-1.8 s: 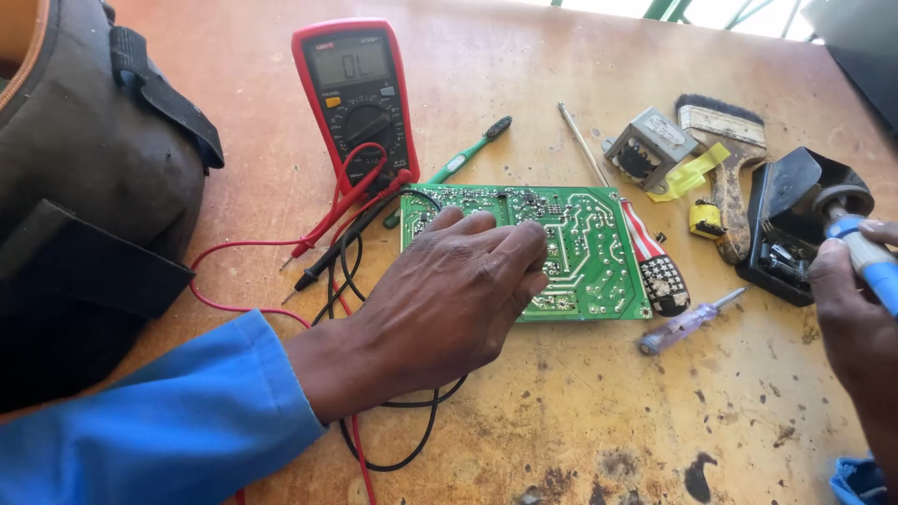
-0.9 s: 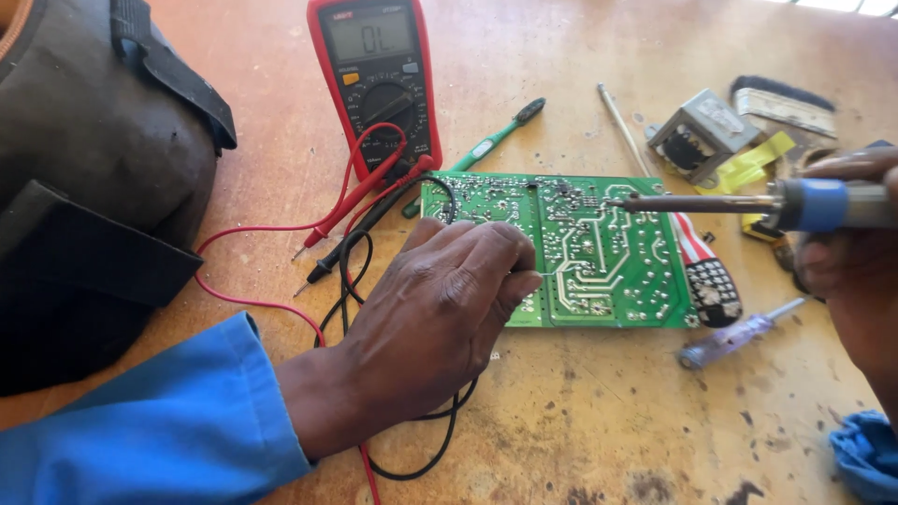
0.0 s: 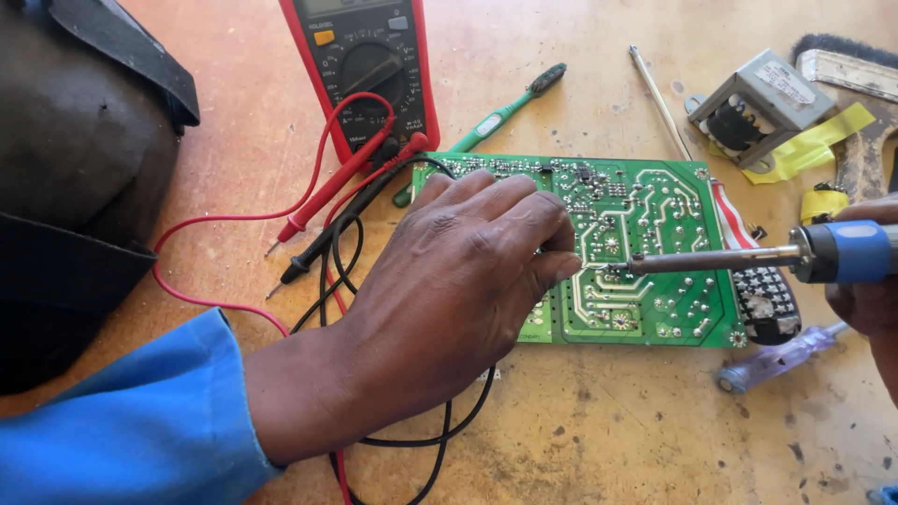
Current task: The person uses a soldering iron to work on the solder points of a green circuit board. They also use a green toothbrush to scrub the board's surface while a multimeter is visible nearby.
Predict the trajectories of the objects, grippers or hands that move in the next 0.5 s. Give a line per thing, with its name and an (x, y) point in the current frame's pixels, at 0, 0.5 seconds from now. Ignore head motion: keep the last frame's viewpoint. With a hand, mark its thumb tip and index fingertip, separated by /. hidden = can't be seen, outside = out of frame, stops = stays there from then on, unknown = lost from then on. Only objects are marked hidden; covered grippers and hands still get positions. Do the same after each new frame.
right hand: (878, 227)/(837, 220) (890, 241)/(848, 224)

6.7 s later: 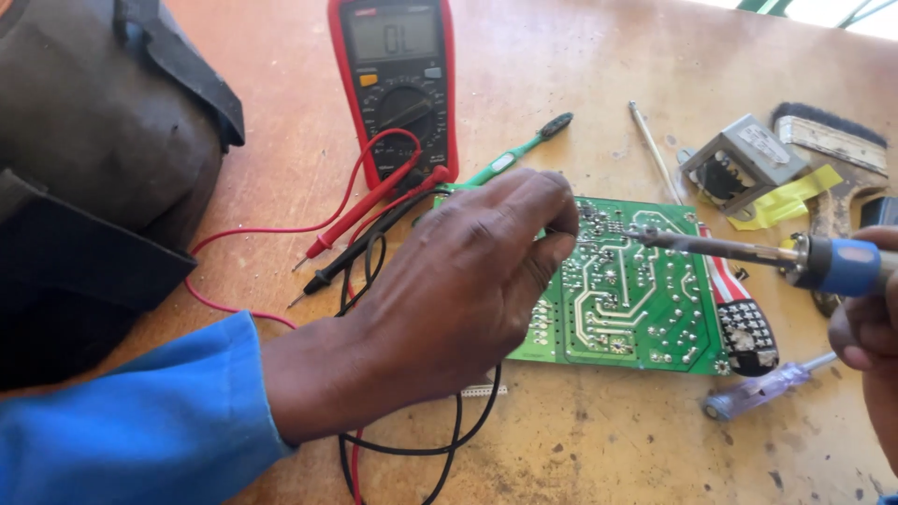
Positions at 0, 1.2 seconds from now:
blue and grey soldering iron: (839, 265) (814, 295)
right hand: (884, 268)/(853, 240) (874, 291)/(840, 270)

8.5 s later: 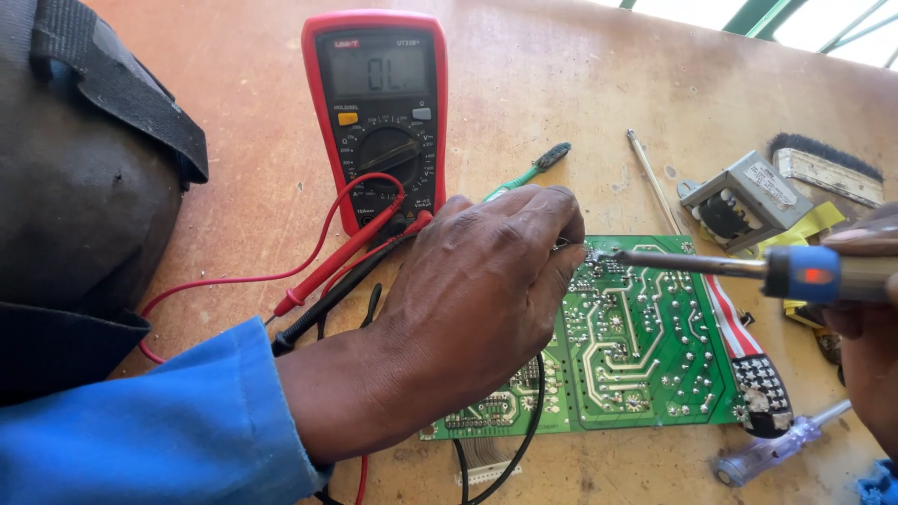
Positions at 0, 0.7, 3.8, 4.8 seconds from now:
blue and grey soldering iron: (805, 274) (812, 288) (891, 153) (847, 244)
green toothbrush: (505, 189) (505, 189) (505, 189) (541, 166)
left hand: (581, 253)/(567, 259) (584, 257)/(568, 268) (539, 174)/(492, 172) (505, 181)/(523, 160)
right hand: (889, 271)/(825, 247) (881, 280)/(835, 255) (832, 243)/(832, 226) outside/(877, 213)

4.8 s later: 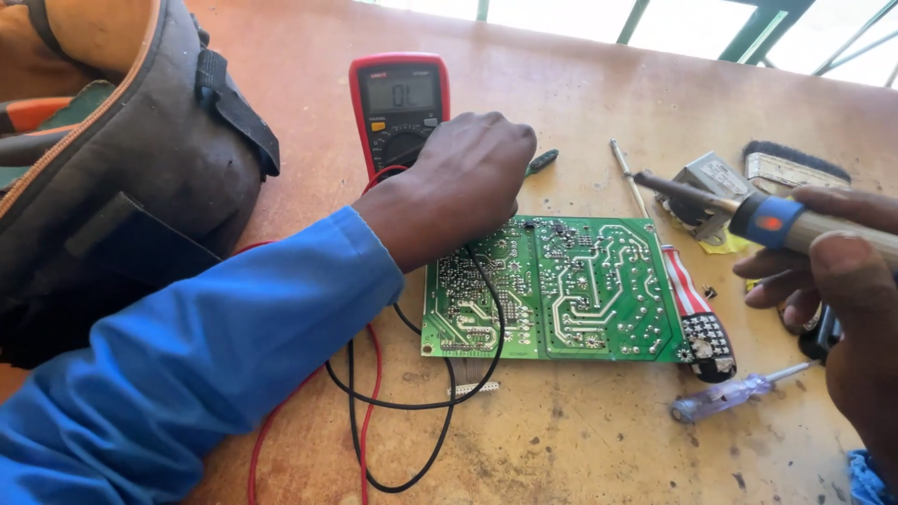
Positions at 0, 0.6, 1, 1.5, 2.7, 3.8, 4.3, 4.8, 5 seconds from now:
blue and grey soldering iron: (768, 222) (775, 261) (741, 276) (722, 276) (700, 297) (737, 305) (718, 312) (743, 304) (724, 302)
green toothbrush: (528, 171) (564, 115) (573, 82) (523, 220) (535, 265) (529, 272) (503, 275) (462, 262) (465, 267)
green circuit board: (547, 286) (547, 286) (547, 286) (547, 286) (547, 286) (547, 286) (527, 290) stops
left hand: (496, 182)/(512, 166) (526, 134)/(542, 137) (545, 105)/(569, 110) (508, 233)/(519, 229) (514, 273)/(520, 289) (496, 284)/(512, 286) (471, 276)/(489, 292) (433, 270)/(450, 273) (433, 275)/(458, 278)
right hand: (823, 234)/(795, 197) (831, 252)/(796, 239) (804, 261)/(769, 246) (785, 267)/(760, 247) (746, 305)/(734, 280) (783, 319)/(768, 281) (763, 328)/(758, 291) (797, 325)/(780, 276) (784, 306)/(752, 272)

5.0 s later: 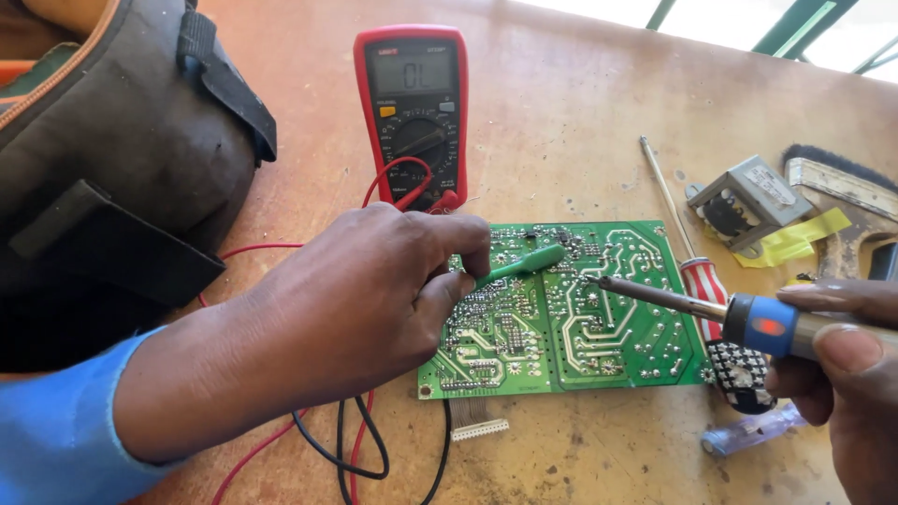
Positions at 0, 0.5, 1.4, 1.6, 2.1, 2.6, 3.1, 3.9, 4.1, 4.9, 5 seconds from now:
blue and grey soldering iron: (763, 324) (770, 325) (781, 347) (765, 352) (748, 364) (886, 172) (826, 155) (773, 181) (777, 178) (808, 367) (786, 369)
green toothbrush: (488, 278) (490, 277) (497, 314) (461, 298) (449, 308) (477, 251) (503, 250) (510, 250) (513, 249) (516, 264) (516, 267)
green circuit board: (554, 306) (554, 306) (540, 324) (536, 322) (508, 336) (503, 335) (532, 335) stops
small grey metal transformer: (745, 203) (745, 203) (745, 203) (745, 203) (745, 203) (745, 203) (749, 202) (639, 252) stops
left hand: (452, 285)/(478, 288) (458, 288)/(476, 288) (456, 315)/(472, 335) (417, 293)/(426, 323) (398, 296)/(408, 325) (482, 430)/(437, 277) (515, 417)/(462, 288) (527, 419)/(476, 282) (528, 413)/(504, 243) (502, 272)/(487, 288) (501, 275)/(489, 287)
right hand: (835, 336)/(795, 294) (842, 327)/(798, 300) (842, 359)/(810, 320) (817, 371)/(798, 331) (795, 389)/(784, 345) (770, 244)/(859, 176) (721, 208)/(817, 158) (678, 284)/(779, 209) (665, 285)/(778, 205) (869, 338)/(837, 329) (816, 326)/(832, 386)

